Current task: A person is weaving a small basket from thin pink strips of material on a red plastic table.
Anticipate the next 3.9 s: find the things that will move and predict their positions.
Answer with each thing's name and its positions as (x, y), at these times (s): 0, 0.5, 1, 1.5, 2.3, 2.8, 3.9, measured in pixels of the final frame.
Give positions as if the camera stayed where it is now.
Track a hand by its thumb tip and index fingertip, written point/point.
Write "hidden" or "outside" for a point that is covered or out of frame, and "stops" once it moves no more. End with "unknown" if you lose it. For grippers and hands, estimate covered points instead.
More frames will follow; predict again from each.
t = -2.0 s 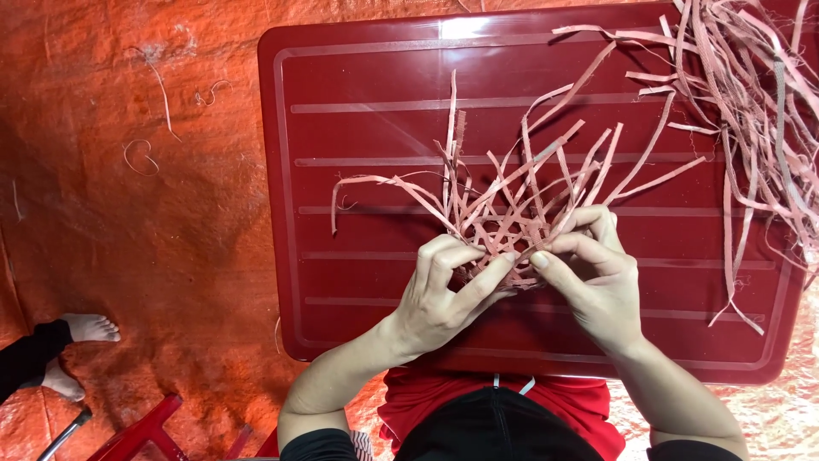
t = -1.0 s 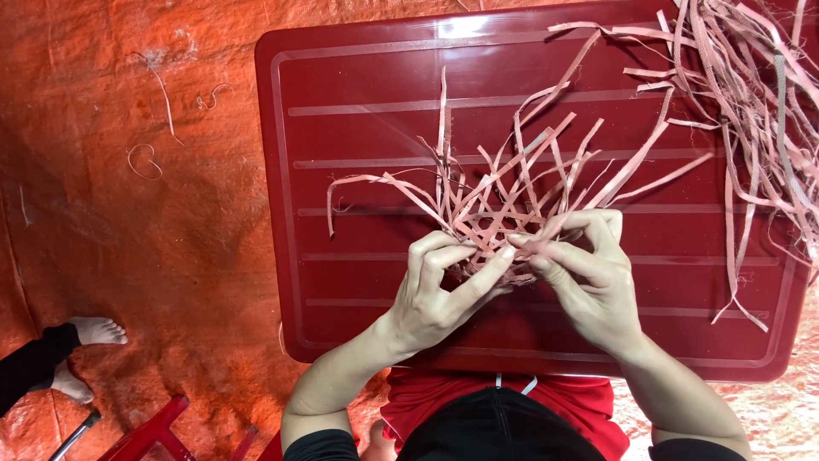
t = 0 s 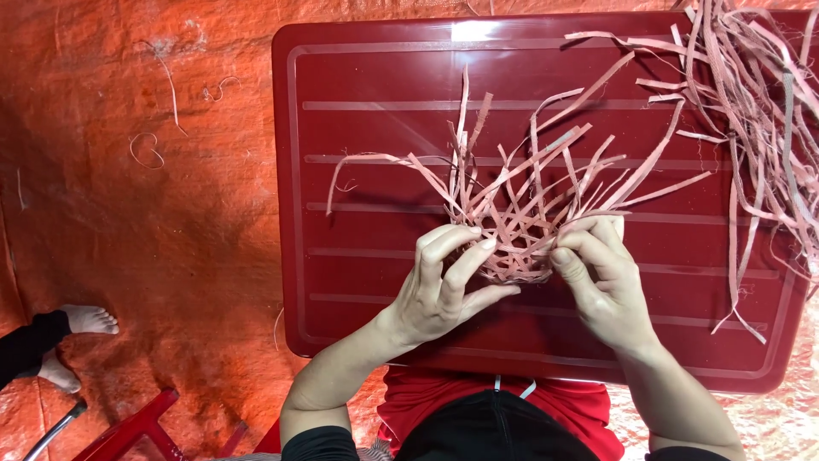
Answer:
left hand: (513, 280)/(491, 241) (504, 282)/(502, 257) (507, 283)/(506, 263) (494, 274)/(505, 267) (504, 278)/(508, 253) (502, 272)/(508, 263) (507, 271)/(507, 238)

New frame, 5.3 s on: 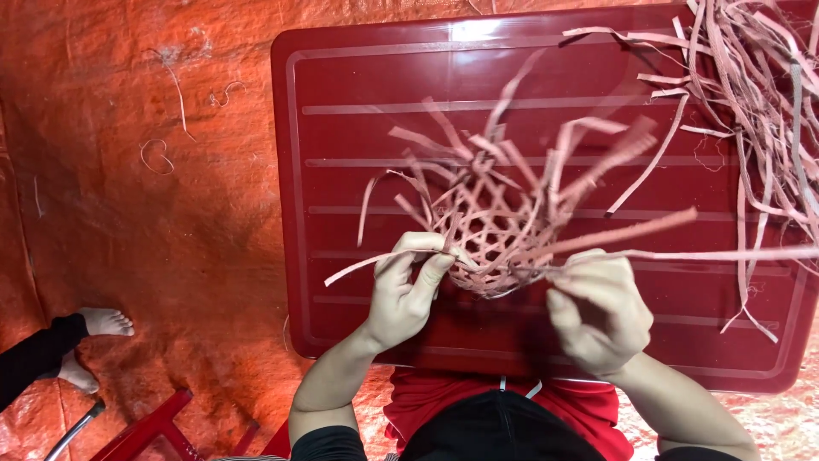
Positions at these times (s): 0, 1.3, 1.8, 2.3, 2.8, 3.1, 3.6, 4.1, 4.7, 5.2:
pink woven basket: (490, 238) (489, 244) (478, 240) (474, 240) (474, 238) (484, 236) (487, 236) (495, 269) (511, 258) (505, 247)
left hand: (442, 250)/(450, 248) (491, 315)/(473, 306) (501, 299)/(509, 289) (486, 287)/(489, 287) (474, 270)/(471, 272) (489, 285)/(491, 283) (493, 284)/(502, 271) (499, 328)/(503, 309) (526, 312)/(513, 275) (522, 293)/(518, 274)
right hand: (551, 289)/(558, 284) (541, 272)/(541, 267) (523, 283)/(516, 277) (536, 278)/(531, 273) (526, 286)/(520, 286) (520, 300)/(505, 296) (527, 275)/(532, 274) (578, 264)/(584, 258) (591, 246)/(601, 245) (586, 250)/(595, 251)

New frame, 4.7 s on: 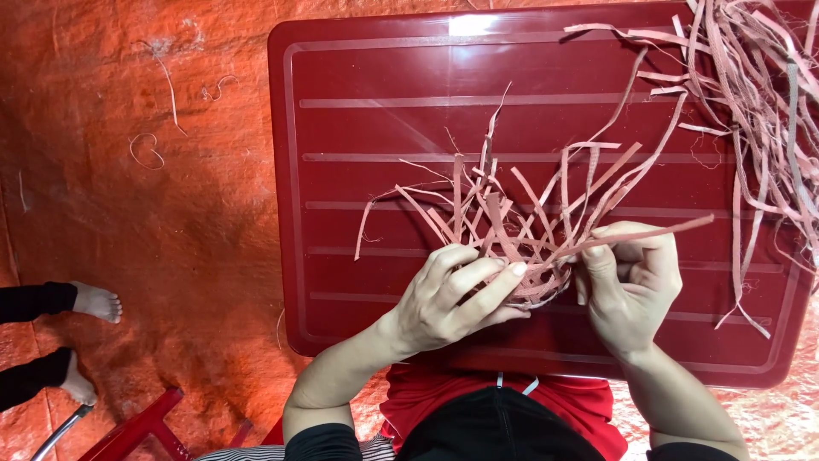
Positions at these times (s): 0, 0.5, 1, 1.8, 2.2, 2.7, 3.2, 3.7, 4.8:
pink woven basket: (514, 254) (509, 242) (517, 249) (517, 246) (510, 241) (511, 238) (507, 235) (506, 233) (482, 224)
left hand: (529, 308)/(518, 271) (525, 289)/(523, 270) (526, 310)/(520, 285) (516, 278)/(524, 263) (527, 276)/(531, 272) (537, 283)/(537, 275) (526, 275)/(530, 265) (529, 281)/(533, 266) (500, 272)/(508, 256)
right hand: (594, 241)/(605, 241) (589, 246)/(598, 247) (608, 231)/(622, 234) (604, 240)/(622, 245) (601, 234)/(614, 241) (602, 240)/(621, 244) (600, 242)/(612, 246) (570, 253)/(590, 250) (535, 252)/(550, 231)

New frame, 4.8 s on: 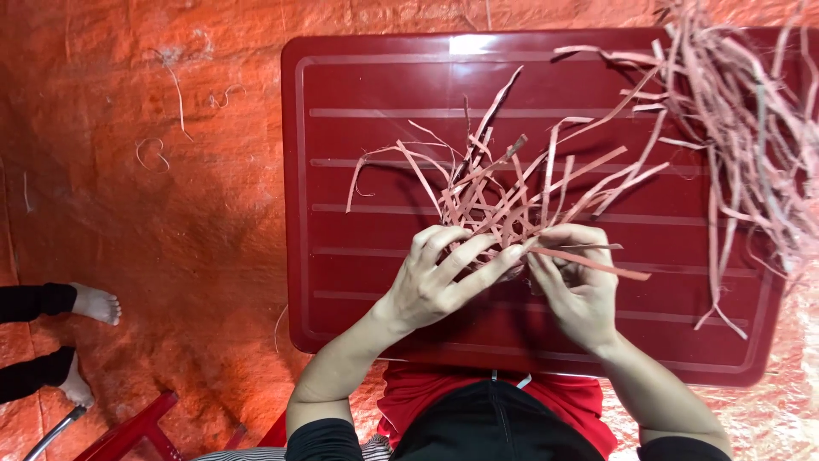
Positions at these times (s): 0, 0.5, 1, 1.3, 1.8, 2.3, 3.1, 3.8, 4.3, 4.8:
pink woven basket: (488, 223) (459, 244) (396, 333) (358, 306) (471, 242) (478, 245) (492, 235) (503, 228) (499, 229) (496, 226)
left hand: (504, 269)/(513, 253) (456, 296)/(448, 272) (401, 340)/(369, 316) (384, 331)/(335, 303) (457, 274)/(462, 231) (480, 261)/(474, 236) (487, 263)/(481, 220) (507, 281)/(501, 226) (506, 277)/(491, 235) (509, 276)/(489, 230)
right hand: (537, 251)/(553, 231) (468, 282)/(454, 252) outside/(115, 387) (315, 362)/(253, 307) (500, 260)/(506, 203) (513, 260)/(511, 258) (551, 239)/(559, 239) (563, 225)/(560, 226) (566, 229)/(561, 234) (549, 233)/(542, 217)

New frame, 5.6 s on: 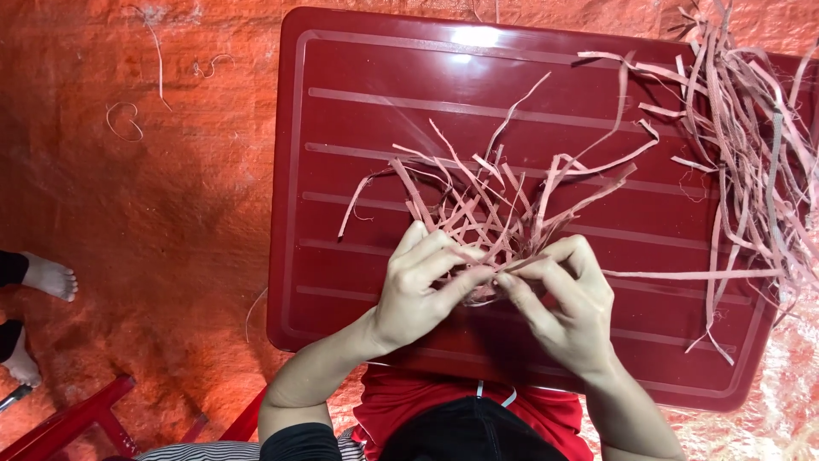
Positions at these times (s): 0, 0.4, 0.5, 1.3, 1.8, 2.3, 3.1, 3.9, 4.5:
pink woven basket: (484, 246) (483, 245) (483, 246) (477, 246) (478, 249) (478, 245) (475, 246) (465, 242) (467, 247)
left hand: (491, 275)/(487, 255) (485, 267)/(488, 267) (491, 273)/(487, 266) (470, 257)/(462, 248) (479, 266)/(472, 259) (483, 268)/(475, 259) (487, 279)/(484, 270) (472, 253)/(460, 245) (475, 255)/(467, 247)
right hand: (506, 274)/(511, 273) (517, 272)/(510, 275) (514, 272)/(508, 271) (544, 266)/(538, 263) (512, 278)/(527, 262) (482, 279)/(498, 273) (516, 256)/(500, 240) (505, 274)/(521, 274) (496, 262)/(505, 256)

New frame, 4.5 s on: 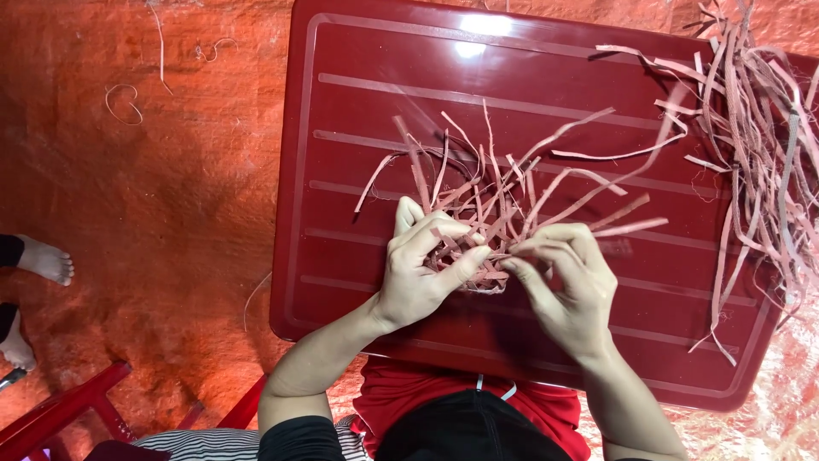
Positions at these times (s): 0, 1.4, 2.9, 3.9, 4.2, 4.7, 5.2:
pink woven basket: (480, 241) (494, 246) (532, 247) (501, 225) stops
left hand: (489, 248)/(482, 240) (513, 286)/(510, 236) (491, 313)/(471, 206) (503, 276)/(499, 226) (503, 276)/(501, 220) (495, 273)/(494, 222) (500, 271)/(494, 221)
right hand: (508, 257)/(518, 250) (511, 265)/(520, 254) (593, 251)/(628, 240) (507, 291)/(539, 224) (505, 291)/(537, 226) (512, 282)/(540, 221) (511, 282)/(546, 230)

